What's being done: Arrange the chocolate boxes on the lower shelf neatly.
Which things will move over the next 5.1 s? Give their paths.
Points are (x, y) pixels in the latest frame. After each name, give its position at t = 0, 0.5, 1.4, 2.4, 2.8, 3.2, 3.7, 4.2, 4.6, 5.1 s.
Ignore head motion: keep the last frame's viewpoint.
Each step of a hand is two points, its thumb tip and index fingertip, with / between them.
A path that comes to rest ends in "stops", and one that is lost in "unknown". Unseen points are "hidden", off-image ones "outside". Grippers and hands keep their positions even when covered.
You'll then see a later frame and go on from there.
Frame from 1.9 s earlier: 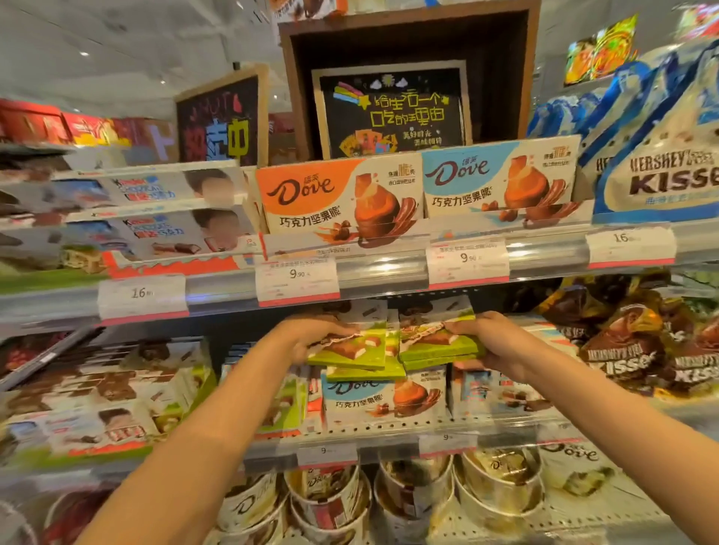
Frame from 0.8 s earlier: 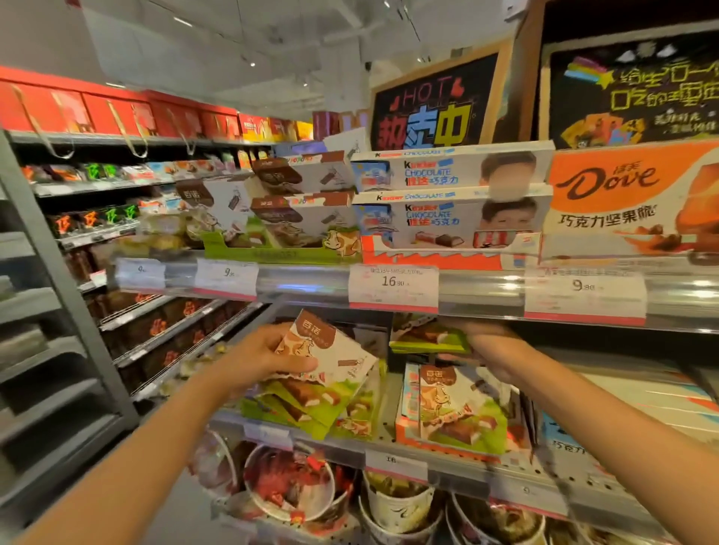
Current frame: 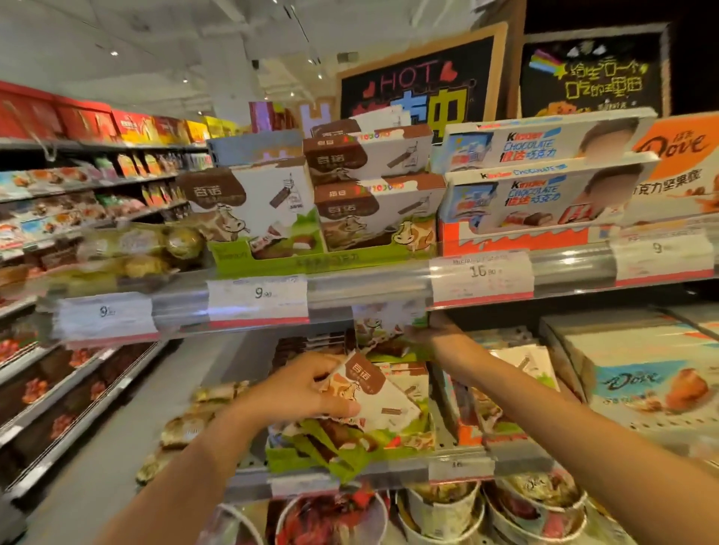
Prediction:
stack of green and white chocolate packs: (357, 414) (355, 413) (355, 416) (356, 401) (357, 374) (362, 351) (379, 368) (378, 391) (377, 394) hidden
stack of green and white chocolate packs: (391, 333) (401, 332) (379, 343) hidden hidden hidden hidden (376, 339) stops
Kinder chocolate box: hidden hidden hidden (420, 329) (495, 346) (500, 469) (463, 451) (455, 461) (455, 475) (566, 400)
left hand: (359, 409)/(366, 387) (362, 411)/(366, 392) (362, 414)/(365, 393) (359, 404)/(361, 383) (357, 361)/(354, 348) (357, 333)/(359, 332) (372, 377)/(371, 346) (356, 382)/(361, 359) (349, 395)/(354, 374) (457, 370)/(456, 350)
right hand: (397, 334)/(398, 315) (415, 314)/(414, 300) (395, 335)/(388, 320) (453, 311)/(448, 312) (510, 299)/(522, 317) (439, 399)/(423, 388) (417, 368)/(410, 356) (405, 378)/(413, 371) (412, 399)/(418, 379) (542, 333)/(564, 337)

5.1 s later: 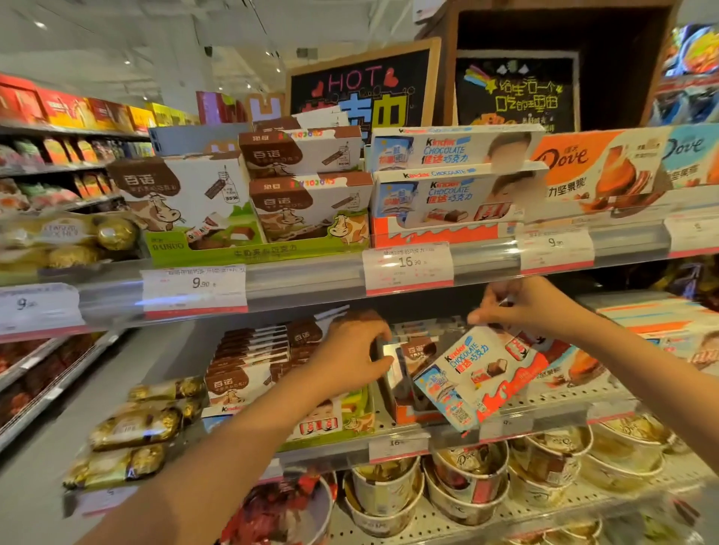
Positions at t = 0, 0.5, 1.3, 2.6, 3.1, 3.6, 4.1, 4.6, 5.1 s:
Kinder chocolate box: (481, 373) (514, 364) (494, 345) (439, 376) stops
stack of green and white chocolate packs: (433, 357) (427, 370) (388, 373) (319, 374) (354, 345) (358, 340) (245, 398) (246, 408) (250, 411)
Kinder chocolate box: (294, 425) (294, 425) (294, 425) (294, 425) (279, 420) (278, 422) (224, 468) (230, 468) (250, 463)
left hand: (394, 354)/(394, 337) (433, 352)/(427, 343) (389, 365)/(385, 343) (314, 370)/(304, 339) (275, 419)/(263, 385) (251, 426)/(257, 418) (209, 459)/(210, 450) (211, 464)/(211, 451) (230, 464)/(227, 452)
right hand: (466, 317)/(484, 320) (501, 310)/(514, 322) (486, 303)/(494, 307) (332, 371)/(329, 323) (360, 334)/(356, 298) (364, 325)/(363, 293) (250, 391)/(258, 356) (254, 420)/(249, 353) (265, 431)/(256, 381)

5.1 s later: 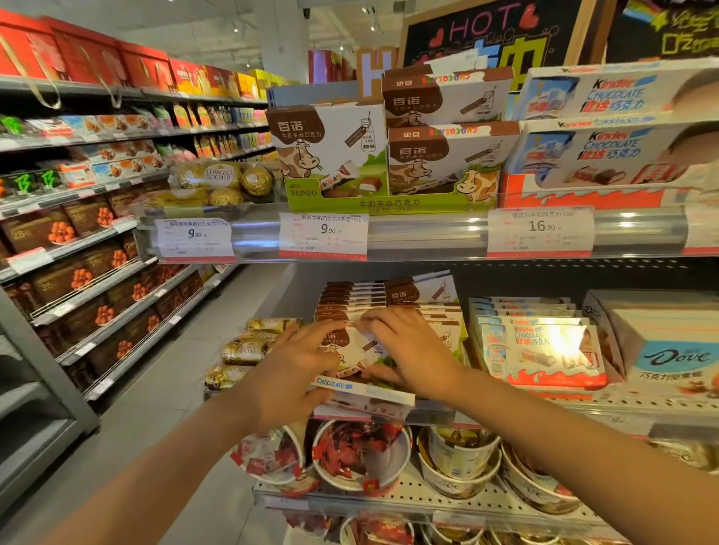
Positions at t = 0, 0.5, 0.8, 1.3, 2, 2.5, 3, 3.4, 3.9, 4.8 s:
Kinder chocolate box: (359, 396) (356, 372) (387, 340) (460, 348) (558, 336) (549, 357) (547, 359) (547, 361) stops
left hand: (332, 395)/(331, 384) (337, 366)/(328, 363) (349, 364)/(349, 315) (384, 376)/(387, 322) (447, 336)/(443, 304) (441, 338)/(439, 308) (441, 338)/(439, 308) (441, 337)/(439, 306) (583, 339)/(572, 312) (684, 352)/(689, 329)
right hand: (362, 375)/(357, 329) (377, 361)/(357, 334) (423, 324)/(406, 306) (496, 334)/(480, 320) (594, 324)/(580, 314) (568, 341)/(566, 334) (567, 347)/(543, 323) (561, 343)/(544, 327) outside/(698, 292) outside

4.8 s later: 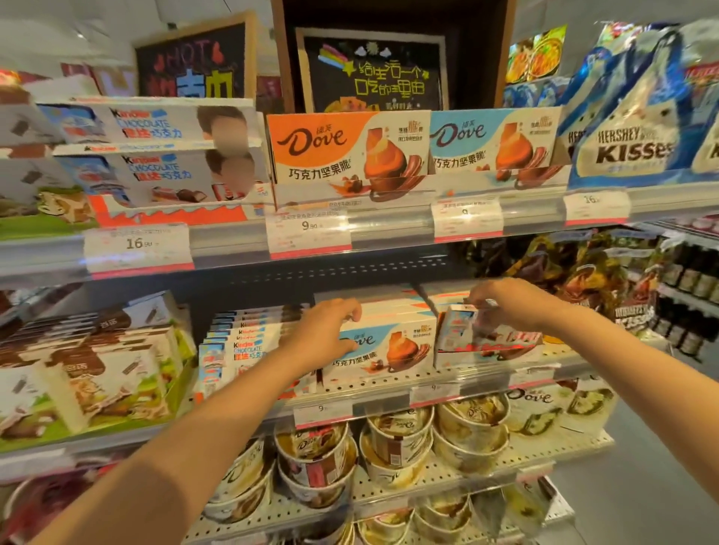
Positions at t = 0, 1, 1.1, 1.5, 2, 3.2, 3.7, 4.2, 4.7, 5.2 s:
Kinder chocolate box: (258, 376) (260, 372) (255, 374) (244, 377) (237, 377) (296, 360) stops
Kinder chocolate box: (490, 329) (282, 302) (271, 303) (249, 338) (254, 339) (268, 330) stops
blue Dove chocolate box: (379, 352) (379, 352) (379, 352) (379, 352) (379, 352) (388, 347) (395, 315) (392, 316) (379, 339) (394, 341)
orange Dove chocolate box: hidden (477, 331) (477, 331) (477, 331) (477, 331) (507, 323) (520, 297) (496, 297) (451, 315) (489, 312)
left hand: (359, 339)/(360, 319) (248, 375)/(246, 342) (242, 366)/(242, 343) (219, 377)/(218, 354) (225, 359)/(226, 337) (402, 343)/(388, 317) (398, 315)/(381, 299) (395, 317)/(378, 297) (379, 340)/(365, 316) (397, 340)/(384, 319)
right hand: (475, 320)/(475, 310) (255, 279)/(242, 253) (244, 282)/(226, 257) (211, 334)/(208, 332) (270, 335)/(257, 319) (478, 325)/(472, 304) (484, 303)/(483, 288) (419, 304)/(415, 286) (376, 321)/(362, 302) (411, 282)/(396, 292)

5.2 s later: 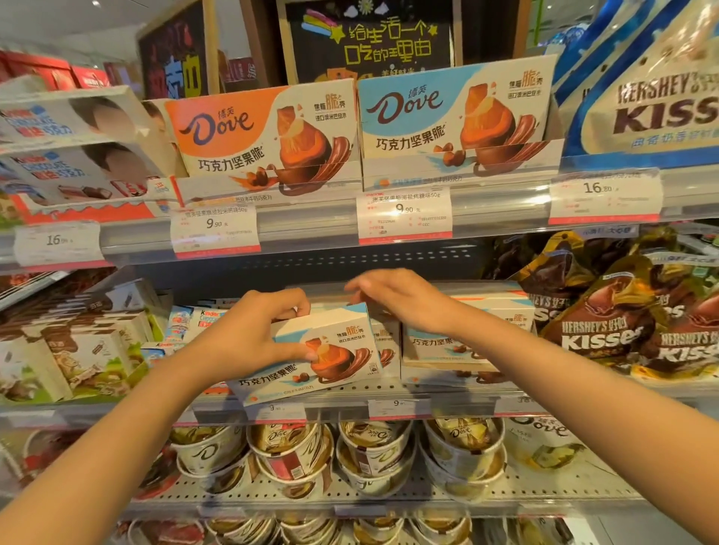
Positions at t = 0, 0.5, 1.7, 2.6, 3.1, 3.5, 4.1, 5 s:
blue Dove chocolate box: (303, 356) (406, 340) (467, 349) stops
orange Dove chocolate box: (365, 348) (365, 348) (365, 348) (365, 348) (365, 348) (365, 348) (340, 354) (336, 354)
stack of orange Dove chocolate boxes: hidden hidden (451, 293) (451, 293) (457, 268) (451, 271) (428, 267) (332, 286)
blue Dove chocolate box: hidden hidden hidden hidden hidden hidden (331, 301) (274, 310)
left hand: (322, 353)/(307, 328) (364, 347)/(353, 328) (358, 341)/(362, 305) (357, 339)/(363, 305) (365, 341)/(351, 308) (363, 337)/(352, 300) (359, 331)/(340, 288) (260, 309)/(259, 276)
right hand: (358, 285)/(347, 295) (452, 306)/(430, 280) (455, 326)/(445, 312) (463, 289)/(465, 288) (487, 254)/(496, 252) (479, 257)/(486, 252) (444, 257)/(462, 260) (305, 283)/(309, 274)

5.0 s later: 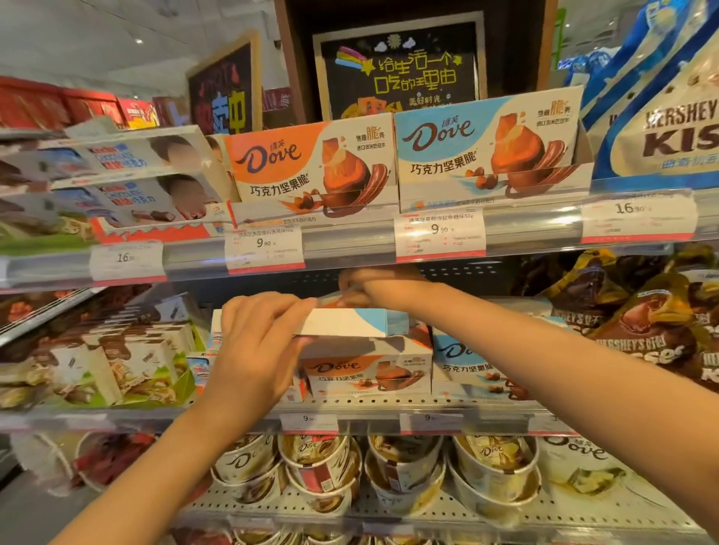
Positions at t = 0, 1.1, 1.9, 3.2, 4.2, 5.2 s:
blue Dove chocolate box: (494, 363) (494, 363) (494, 363) (494, 363) (494, 363) (507, 379)
blue Dove chocolate box: (320, 323) (443, 294) (492, 291) (489, 308) hidden hidden
stack of blue Dove chocolate boxes: hidden hidden hidden hidden (367, 285) (506, 284)
left hand: (309, 321)/(306, 291) (402, 319)/(396, 280) (439, 346)/(440, 321) (431, 353)/(417, 312) (398, 365)/(389, 307) (451, 371)/(446, 334)
right hand: (340, 298)/(343, 289) (482, 298)/(460, 275) (535, 290)/(525, 260) (472, 292)/(457, 291) (407, 266)/(413, 283) (574, 279)/(570, 267)

